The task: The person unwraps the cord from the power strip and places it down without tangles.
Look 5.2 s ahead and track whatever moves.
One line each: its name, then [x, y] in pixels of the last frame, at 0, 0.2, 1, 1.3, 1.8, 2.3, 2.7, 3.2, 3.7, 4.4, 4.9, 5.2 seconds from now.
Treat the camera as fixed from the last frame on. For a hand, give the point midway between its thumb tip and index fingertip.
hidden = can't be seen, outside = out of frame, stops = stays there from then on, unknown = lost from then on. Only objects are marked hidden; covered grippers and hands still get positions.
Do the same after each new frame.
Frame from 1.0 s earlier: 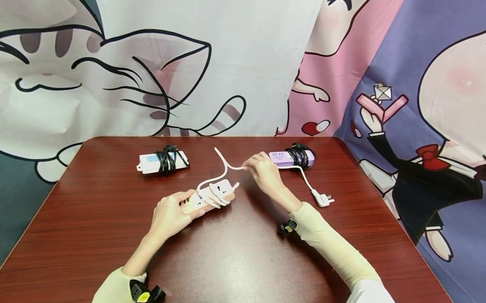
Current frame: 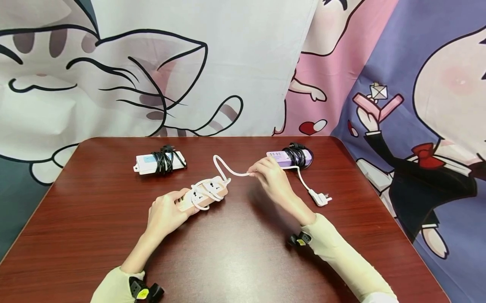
pink and white power strip with white cord: [201, 194] [201, 195] [195, 190] [194, 188] [192, 185] [191, 181] [191, 179] [194, 179] [200, 182] [210, 190] [212, 194] [212, 196]
left hand: [194, 202] [193, 201] [188, 195] [186, 192] [184, 190] [183, 186] [182, 183] [186, 184] [190, 186] [200, 193] [202, 197] [202, 199]
right hand: [249, 173] [251, 175] [262, 189] [262, 192] [264, 197] [263, 196] [264, 192] [260, 183] [254, 174] [251, 166] [251, 162] [252, 159]

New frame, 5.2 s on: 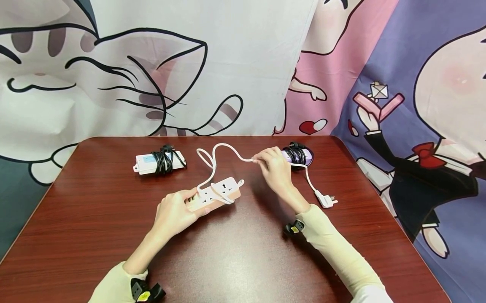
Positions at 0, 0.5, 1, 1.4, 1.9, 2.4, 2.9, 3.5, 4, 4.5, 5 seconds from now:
pink and white power strip with white cord: [213, 196] [210, 196] [206, 194] [202, 194] [200, 195] [201, 196] [201, 197] [202, 199] [204, 201] [205, 203] [207, 204]
left hand: [202, 199] [201, 199] [197, 197] [191, 195] [191, 199] [193, 201] [191, 201] [191, 202] [194, 204] [195, 206] [196, 207]
right hand: [252, 159] [255, 159] [259, 164] [263, 176] [269, 190] [276, 197] [274, 196] [260, 184] [239, 172] [221, 170] [219, 175]

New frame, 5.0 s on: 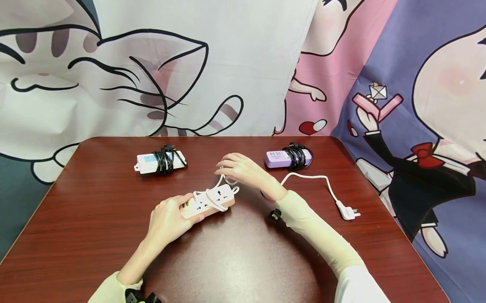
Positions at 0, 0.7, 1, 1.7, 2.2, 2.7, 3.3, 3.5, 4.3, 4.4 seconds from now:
pink and white power strip with white cord: [207, 203] [208, 202] [208, 202] [204, 202] [201, 200] [197, 198] [196, 195] [196, 194] [196, 186] [195, 186]
left hand: [197, 206] [197, 206] [198, 207] [196, 208] [193, 205] [191, 204] [189, 202] [189, 200] [189, 193] [189, 192]
right hand: [219, 175] [218, 182] [219, 181] [223, 173] [232, 170] [245, 172] [260, 175] [264, 178] [272, 177] [271, 177]

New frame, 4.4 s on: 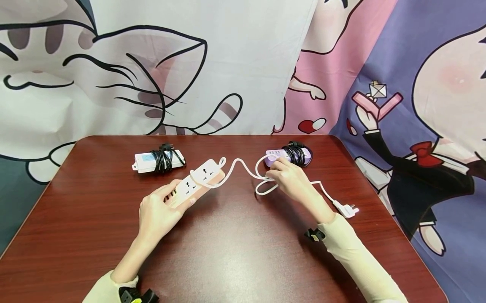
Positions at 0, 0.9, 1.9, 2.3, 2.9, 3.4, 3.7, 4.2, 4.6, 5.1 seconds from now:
pink and white power strip with white cord: [194, 186] [201, 189] [215, 204] [212, 205] [207, 201] [204, 197] [201, 192] [200, 186] [198, 184] [184, 195]
left hand: [188, 192] [194, 195] [207, 209] [204, 210] [198, 205] [196, 201] [193, 198] [192, 192] [189, 190] [177, 199]
right hand: [271, 176] [255, 161] [248, 156] [250, 150] [252, 150] [253, 159] [253, 167] [251, 174] [250, 172] [253, 175]

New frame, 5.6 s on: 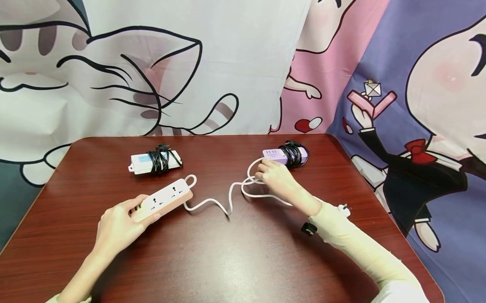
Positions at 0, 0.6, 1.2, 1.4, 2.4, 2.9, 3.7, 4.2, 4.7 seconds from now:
pink and white power strip with white cord: [162, 202] [160, 198] [171, 196] [176, 195] [175, 193] [158, 202] [137, 210] [125, 219] [128, 220]
left hand: [154, 207] [152, 203] [162, 200] [167, 199] [166, 198] [150, 205] [124, 217] [111, 223] [113, 225]
right hand: [259, 178] [259, 187] [254, 194] [253, 191] [225, 197] [235, 189] [231, 181] [224, 191] [222, 197]

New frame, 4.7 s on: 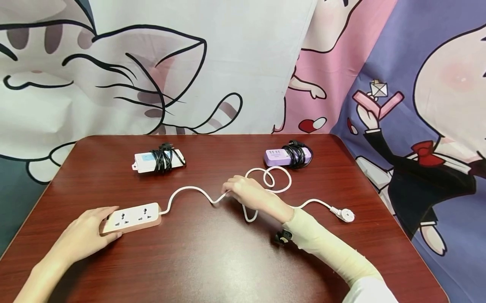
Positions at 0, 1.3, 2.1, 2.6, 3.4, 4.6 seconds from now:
left hand: [117, 223] [135, 195] [133, 161] [137, 152] [143, 157] [146, 163]
right hand: [225, 196] [221, 174] [197, 144] [180, 132] [165, 138] [162, 147]

